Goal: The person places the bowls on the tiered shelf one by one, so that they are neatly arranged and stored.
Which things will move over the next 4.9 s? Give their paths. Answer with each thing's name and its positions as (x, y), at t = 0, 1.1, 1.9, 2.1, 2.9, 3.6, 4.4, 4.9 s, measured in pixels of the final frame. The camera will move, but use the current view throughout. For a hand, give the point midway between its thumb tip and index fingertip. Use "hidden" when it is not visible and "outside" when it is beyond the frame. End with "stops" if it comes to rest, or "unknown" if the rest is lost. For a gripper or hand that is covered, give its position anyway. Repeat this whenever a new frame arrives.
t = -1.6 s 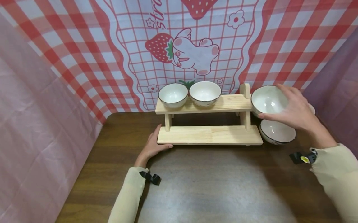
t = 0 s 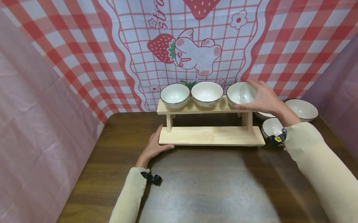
right hand: (243, 93) (240, 91) (241, 90) (242, 89) (259, 88) (276, 97) (281, 116) (281, 123)

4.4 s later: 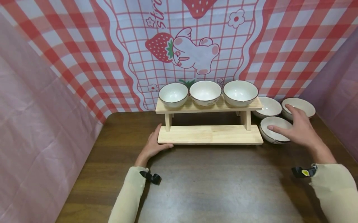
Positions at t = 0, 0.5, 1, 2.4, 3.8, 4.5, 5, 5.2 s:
white bowl with dark rim: (277, 130) (277, 130) (277, 130) (276, 129) (284, 127) (277, 127) (263, 127) (256, 127)
right hand: (279, 114) (279, 122) (279, 126) (280, 127) (287, 125) (280, 124) (266, 125) (257, 125)

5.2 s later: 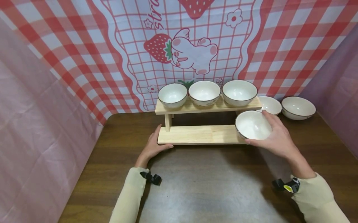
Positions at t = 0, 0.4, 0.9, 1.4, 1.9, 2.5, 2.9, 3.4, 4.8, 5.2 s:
white bowl with dark rim: (255, 126) (242, 128) (227, 128) (210, 130) (195, 132) (182, 132) (177, 132) (174, 131) stops
right hand: (257, 124) (245, 125) (231, 126) (214, 129) (199, 130) (187, 130) (182, 130) (178, 129) (175, 129) (180, 130)

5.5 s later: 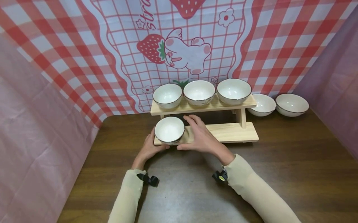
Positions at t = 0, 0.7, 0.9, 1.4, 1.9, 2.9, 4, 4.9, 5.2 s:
right hand: (184, 131) (205, 135) (211, 136) (227, 134) (250, 127) (291, 110) (297, 106) (291, 105) (290, 104)

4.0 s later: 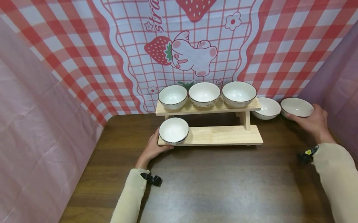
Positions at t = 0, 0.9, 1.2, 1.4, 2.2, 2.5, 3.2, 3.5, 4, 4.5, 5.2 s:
white bowl with dark rim: (297, 109) (295, 108) (295, 108) (294, 109) (293, 108) (294, 109) (295, 113) (295, 114) (295, 118) (294, 121) (286, 125)
right hand: (302, 109) (296, 109) (295, 107) (295, 106) (294, 107) (295, 108) (296, 112) (297, 113) (296, 117) (294, 119) (287, 122)

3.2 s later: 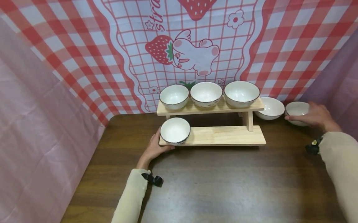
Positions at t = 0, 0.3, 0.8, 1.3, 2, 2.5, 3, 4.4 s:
white bowl with dark rim: (299, 113) (300, 115) (299, 118) (298, 122) (290, 126) (282, 127) (269, 129) (227, 131)
right hand: (301, 112) (302, 113) (300, 117) (298, 120) (291, 122) (283, 123) (269, 126) (226, 129)

